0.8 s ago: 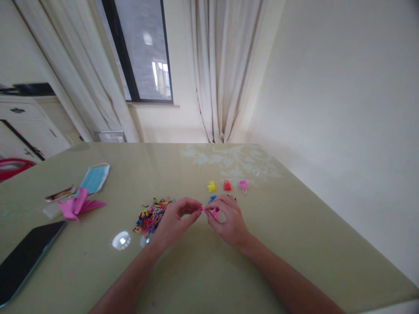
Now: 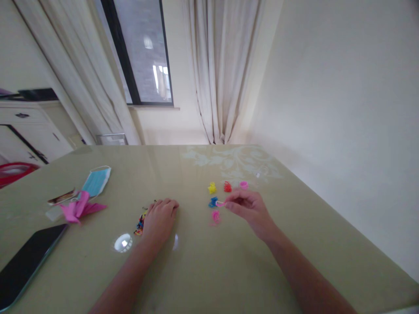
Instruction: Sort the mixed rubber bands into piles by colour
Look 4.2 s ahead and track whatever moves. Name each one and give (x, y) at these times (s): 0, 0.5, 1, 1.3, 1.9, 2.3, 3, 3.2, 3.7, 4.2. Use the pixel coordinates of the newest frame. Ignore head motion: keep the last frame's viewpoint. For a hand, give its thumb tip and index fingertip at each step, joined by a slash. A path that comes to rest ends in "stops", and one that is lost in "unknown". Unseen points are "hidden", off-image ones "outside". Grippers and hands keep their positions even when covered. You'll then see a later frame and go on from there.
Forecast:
pink rubber band: (221, 203) (215, 217) hidden hidden hidden hidden hidden hidden hidden hidden
black rubber band: hidden hidden (202, 218) (203, 218) (231, 201) (230, 196) hidden hidden hidden hidden
blue rubber band: hidden hidden hidden hidden hidden hidden (202, 213) (208, 216) (224, 203) (226, 199)
left hand: (175, 207)/(178, 209) (177, 202)/(181, 201) (204, 215)/(201, 209) (202, 212)/(202, 210) (184, 210)/(184, 213) (183, 205)/(186, 207) (203, 213)/(201, 212) (208, 218)/(206, 217) (188, 210)/(188, 205) (176, 208)/(179, 209)
right hand: (225, 204)/(224, 206) (216, 218)/(215, 222) (205, 219)/(203, 214) (208, 215)/(206, 217) (234, 202)/(236, 200) (234, 194)/(233, 194) (211, 216)/(210, 206) (210, 216)/(207, 214) (223, 204)/(223, 206) (230, 197)/(229, 199)

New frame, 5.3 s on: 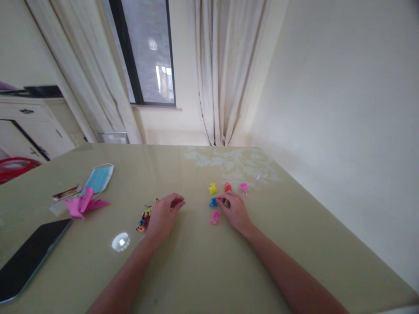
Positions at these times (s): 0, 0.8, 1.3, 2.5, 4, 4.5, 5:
yellow rubber band: hidden (204, 212) (206, 208) (216, 185) hidden hidden hidden
orange-red rubber band: hidden (177, 200) (177, 200) hidden (199, 193) (223, 187) (234, 182)
left hand: (184, 201)/(184, 203) (205, 211)/(203, 209) (202, 210)/(201, 208) (179, 202)/(182, 202) (186, 203)/(187, 199) (178, 206)/(180, 208) (178, 199)/(179, 200)
right hand: (217, 199)/(215, 201) (208, 212)/(206, 212) (212, 210)/(210, 211) (219, 181)/(218, 183) (203, 194)/(203, 198) (228, 187)/(225, 188) (239, 182)/(236, 185)

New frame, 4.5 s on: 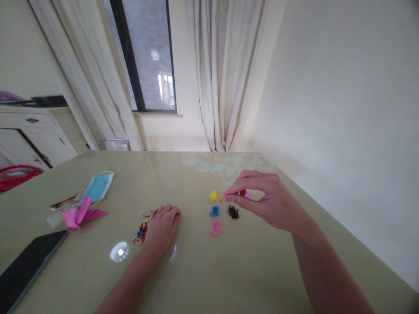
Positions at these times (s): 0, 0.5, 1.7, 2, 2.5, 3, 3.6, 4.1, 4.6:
orange-red rubber band: (223, 198) (234, 193) hidden hidden hidden hidden hidden hidden hidden
yellow rubber band: hidden hidden (189, 206) (193, 210) (216, 195) (213, 187) hidden hidden hidden
blue rubber band: hidden hidden hidden hidden hidden hidden (189, 210) (193, 214) (212, 189)
left hand: (178, 215)/(180, 217) (177, 208)/(179, 209) (188, 210)/(189, 208) (192, 213)/(192, 211) (175, 216)/(177, 219) (174, 211)/(180, 209) (189, 210)/(188, 206) (193, 212)/(191, 209) (172, 212)/(174, 213)
right hand: (228, 197)/(225, 198) (239, 192)/(236, 195) (204, 202)/(205, 201) (196, 210)/(195, 214) (222, 195)/(218, 194) (217, 186)/(216, 188) (208, 195)/(207, 195) (194, 213)/(195, 215) (216, 190)/(216, 193)

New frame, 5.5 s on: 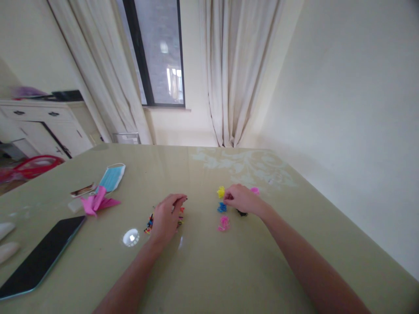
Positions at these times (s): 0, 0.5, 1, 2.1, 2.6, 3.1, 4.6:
black rubber band: hidden (199, 206) (205, 203) (222, 193) (241, 203) (242, 204) hidden
left hand: (183, 198)/(187, 198) (199, 204)/(197, 203) (195, 201)/(197, 204) (181, 207)/(180, 210) (180, 202)/(182, 204) (181, 201)/(184, 201) (182, 208)/(184, 211)
right hand: (225, 202)/(225, 205) (215, 206)/(216, 204) (210, 202)/(209, 206) (230, 197)/(227, 202) (247, 201)/(248, 205) (243, 202)/(247, 203) (228, 193)/(231, 199)

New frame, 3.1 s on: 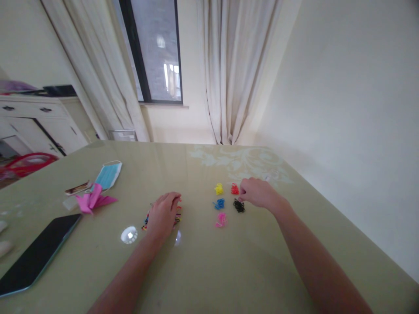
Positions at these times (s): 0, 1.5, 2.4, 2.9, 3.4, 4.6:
red rubber band: hidden hidden (182, 197) (196, 202) (202, 193) (233, 184)
left hand: (178, 198)/(182, 198) (180, 205)/(181, 208) (181, 199)/(183, 200) (194, 202)/(195, 203) (192, 203)/(192, 202) (189, 203)/(189, 205)
right hand: (240, 199)/(244, 199) (226, 190)/(228, 195) (213, 188)/(212, 191) (197, 204)/(196, 205) (209, 193)/(208, 194) (235, 180)/(233, 182)

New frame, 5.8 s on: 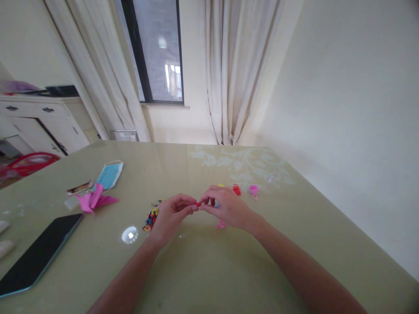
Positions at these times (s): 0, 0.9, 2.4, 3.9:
red rubber band: (199, 204) (220, 193) hidden hidden
left hand: (200, 206)/(195, 204) (180, 207)/(181, 210) (198, 204)/(196, 203) (194, 200)/(193, 199)
right hand: (200, 207)/(200, 206) (226, 193)/(225, 194) (204, 201)/(203, 203) (227, 184)/(228, 187)

